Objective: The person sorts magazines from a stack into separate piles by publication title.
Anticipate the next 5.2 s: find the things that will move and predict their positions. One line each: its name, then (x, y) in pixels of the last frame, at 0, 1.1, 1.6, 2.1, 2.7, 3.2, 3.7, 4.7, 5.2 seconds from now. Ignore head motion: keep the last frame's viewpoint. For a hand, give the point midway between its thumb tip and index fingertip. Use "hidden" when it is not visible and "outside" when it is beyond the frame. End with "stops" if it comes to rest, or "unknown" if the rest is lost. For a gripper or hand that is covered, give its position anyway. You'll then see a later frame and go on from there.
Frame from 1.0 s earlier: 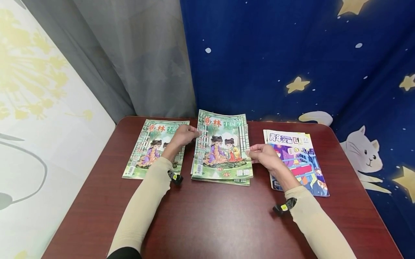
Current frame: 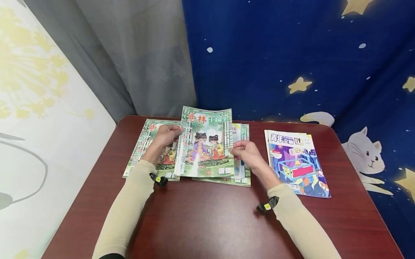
green illustrated magazine: (205, 142) (172, 147) (165, 147) (158, 150) stops
white magazines with red title: (237, 137) (237, 137) (237, 137) (237, 137) (237, 137) (237, 137) (237, 137) (223, 149) (226, 149)
left hand: (179, 129) (149, 134) (140, 136) (133, 138) (133, 141) (134, 140) (151, 132) (189, 146) (194, 151)
right hand: (227, 149) (192, 153) (184, 153) (175, 154) (175, 153) (178, 153) (190, 154) (239, 151) (239, 153)

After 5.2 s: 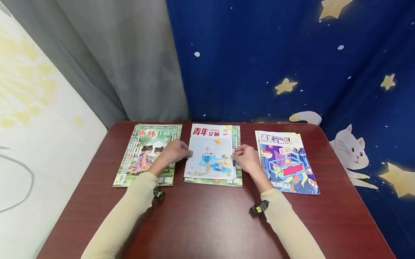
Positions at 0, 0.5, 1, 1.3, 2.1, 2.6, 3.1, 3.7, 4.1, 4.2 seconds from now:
white magazines with red title: (209, 150) (211, 150) (211, 150) (212, 150) (213, 148) (214, 150) (222, 149) (251, 153) (272, 157) (275, 157)
left hand: (186, 154) (187, 154) (186, 153) (188, 152) (189, 147) (191, 148) (198, 147) (225, 150) (243, 155) (246, 155)
right hand: (230, 154) (230, 154) (230, 155) (229, 154) (230, 151) (232, 151) (241, 148) (270, 155) (290, 158) (293, 158)

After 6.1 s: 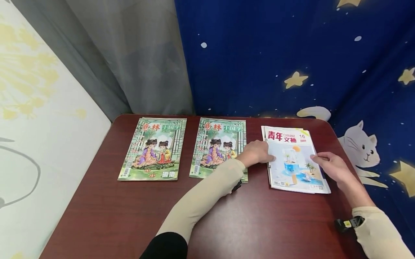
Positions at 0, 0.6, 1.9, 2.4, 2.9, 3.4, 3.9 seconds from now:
left hand: (267, 159) (266, 147) (204, 129) (194, 141) stops
right hand: (315, 155) (296, 148) (255, 143) (242, 150) (240, 150) (237, 147) (237, 142)

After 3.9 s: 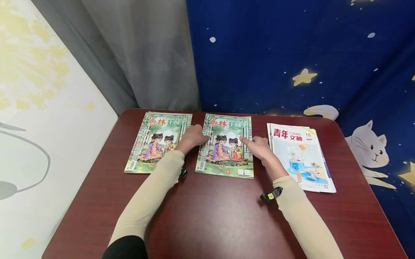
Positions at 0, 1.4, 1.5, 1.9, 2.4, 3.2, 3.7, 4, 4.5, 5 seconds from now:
bunch of green illustrated magazines: (225, 145) (226, 146) (228, 146) (228, 145) (229, 143) (217, 135) (195, 134) (180, 134) (163, 136) (155, 141)
left hand: (202, 138) (201, 137) (201, 137) (201, 135) (200, 132) (187, 126) (166, 125) (152, 126) (139, 125) (132, 131)
right hand: (243, 139) (243, 137) (245, 135) (246, 136) (247, 133) (236, 126) (214, 124) (199, 124) (184, 126) (176, 132)

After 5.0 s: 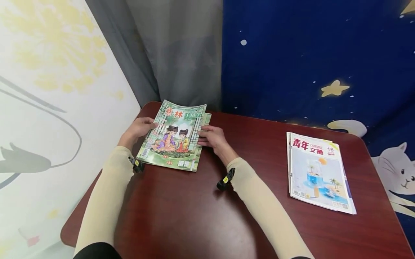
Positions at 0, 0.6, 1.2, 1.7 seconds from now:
left hand: (153, 125) (151, 130) (153, 122) (171, 115)
right hand: (195, 130) (196, 133) (207, 132) (229, 132)

